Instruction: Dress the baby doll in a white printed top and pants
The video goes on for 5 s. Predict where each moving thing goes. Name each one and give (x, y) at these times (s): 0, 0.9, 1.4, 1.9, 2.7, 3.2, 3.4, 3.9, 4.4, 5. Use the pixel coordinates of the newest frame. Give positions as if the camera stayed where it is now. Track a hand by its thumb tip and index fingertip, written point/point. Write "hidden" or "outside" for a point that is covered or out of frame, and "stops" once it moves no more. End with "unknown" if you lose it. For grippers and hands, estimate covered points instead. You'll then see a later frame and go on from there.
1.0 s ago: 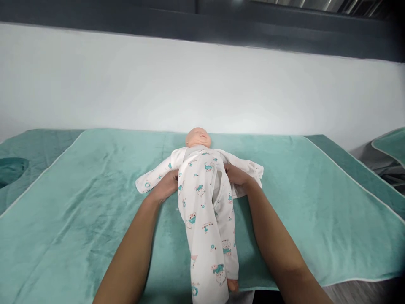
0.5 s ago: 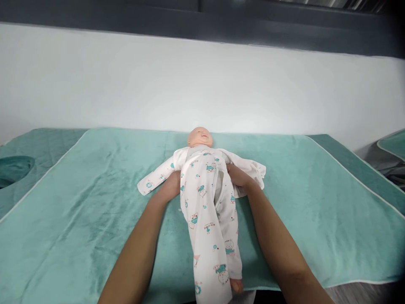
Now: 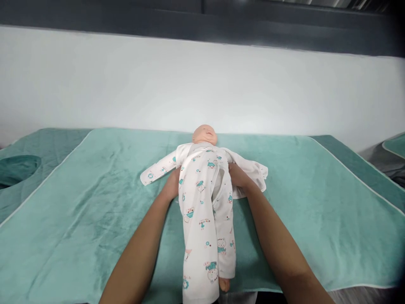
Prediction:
left hand: (193, 179)/(194, 172) (197, 182)/(200, 173) (196, 180)/(198, 171) (190, 169)/(190, 166) (182, 162)/(186, 157) (181, 157)/(179, 159) (179, 159)/(179, 157) (177, 185)/(179, 187) (188, 185)/(191, 181) (191, 195)/(197, 185)

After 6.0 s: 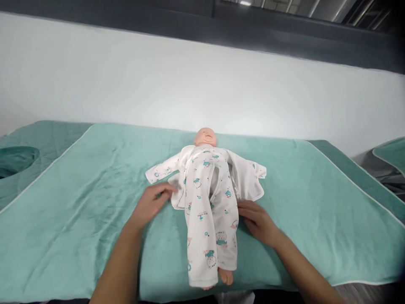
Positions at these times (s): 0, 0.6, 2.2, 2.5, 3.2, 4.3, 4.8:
white printed baby top: (206, 155) (206, 158) (210, 177) (208, 177) stops
left hand: (172, 190)/(177, 193) (167, 178)/(165, 182) (185, 160)/(185, 161) (197, 138)/(197, 136) (201, 141)/(203, 140) (208, 146)/(210, 148) (208, 143)/(209, 146)
right hand: (245, 212)/(233, 211) (252, 172)/(253, 174) (217, 170)/(223, 177) unknown

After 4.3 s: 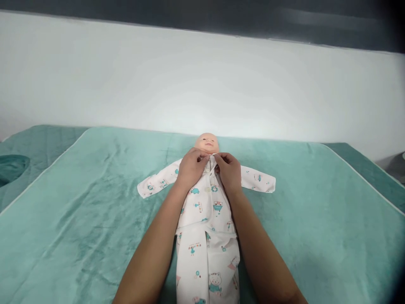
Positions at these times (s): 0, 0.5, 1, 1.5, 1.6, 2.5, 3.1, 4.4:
left hand: (209, 156)/(211, 158) (208, 153)/(209, 157) (209, 154)/(207, 155) (207, 156)/(206, 153) (206, 157)/(206, 154) (208, 168)/(207, 173) (212, 169)/(211, 170) (210, 165)/(207, 165)
right hand: (217, 155)/(215, 159) (215, 154)/(212, 155) (209, 160)/(210, 156) (206, 164)/(207, 154) (209, 162)/(211, 157) (211, 166)/(216, 176) (212, 160)/(215, 172) (210, 173)/(211, 165)

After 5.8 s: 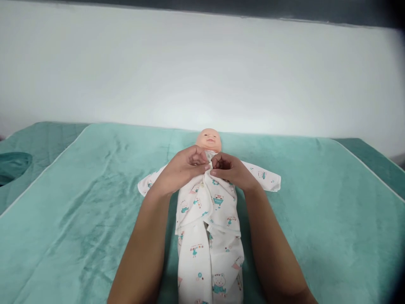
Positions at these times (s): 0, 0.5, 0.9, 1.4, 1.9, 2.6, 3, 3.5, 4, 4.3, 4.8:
left hand: (211, 166)/(206, 164) (214, 166)/(207, 164) (209, 171)/(202, 166) (209, 170)/(205, 166) (209, 170)/(208, 166) (202, 195)/(197, 199) (199, 189)/(194, 194) (203, 187)/(196, 195) (199, 188)/(195, 195) (202, 192)/(198, 198) (207, 196)/(201, 202)
right hand: (210, 172)/(215, 169) (211, 166)/(217, 170) (208, 175)/(216, 171) (210, 172)/(215, 170) (210, 167)/(214, 167) (215, 184)/(229, 191) (207, 178)/(220, 189) (214, 181)/(221, 187) (206, 195)/(215, 206) (210, 202)/(218, 208) (210, 193)/(219, 205)

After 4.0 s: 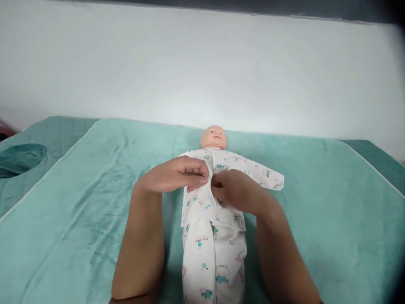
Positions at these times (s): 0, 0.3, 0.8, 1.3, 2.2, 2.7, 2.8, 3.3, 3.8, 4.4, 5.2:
left hand: (206, 181)/(201, 188) (208, 185)/(203, 191) (213, 190)/(206, 195) (213, 189)/(205, 195) (212, 188)/(208, 192) (207, 190)/(207, 192) (205, 190)/(206, 193) (208, 185)/(209, 189) (208, 181)/(208, 186) (209, 178)/(209, 182) (201, 207)/(203, 213)
right hand: (211, 189)/(220, 200) (215, 195)/(223, 201) (216, 186)/(224, 199) (216, 187)/(224, 201) (211, 196)/(218, 188) (210, 192)/(217, 186) (210, 192)/(217, 186) (213, 187)/(220, 182) (214, 185)/(220, 181) (214, 182)/(215, 178) (213, 199)/(219, 196)

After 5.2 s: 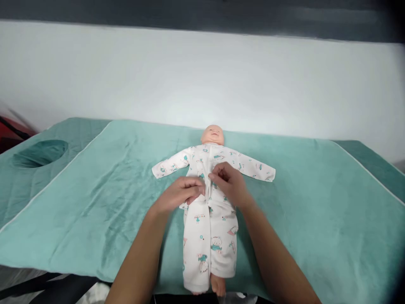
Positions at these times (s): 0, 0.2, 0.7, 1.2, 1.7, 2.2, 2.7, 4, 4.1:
left hand: (200, 187)/(201, 192) (194, 206)/(193, 193) (182, 217)/(183, 219) (163, 177)/(156, 165) (107, 286)/(101, 276) outside outside unknown
right hand: (209, 179)/(215, 178) (213, 208)/(215, 202) (228, 222)/(232, 226) (265, 173)/(271, 170) (277, 174)/(277, 171) (272, 179)/(271, 174) (270, 179)/(269, 176) stops

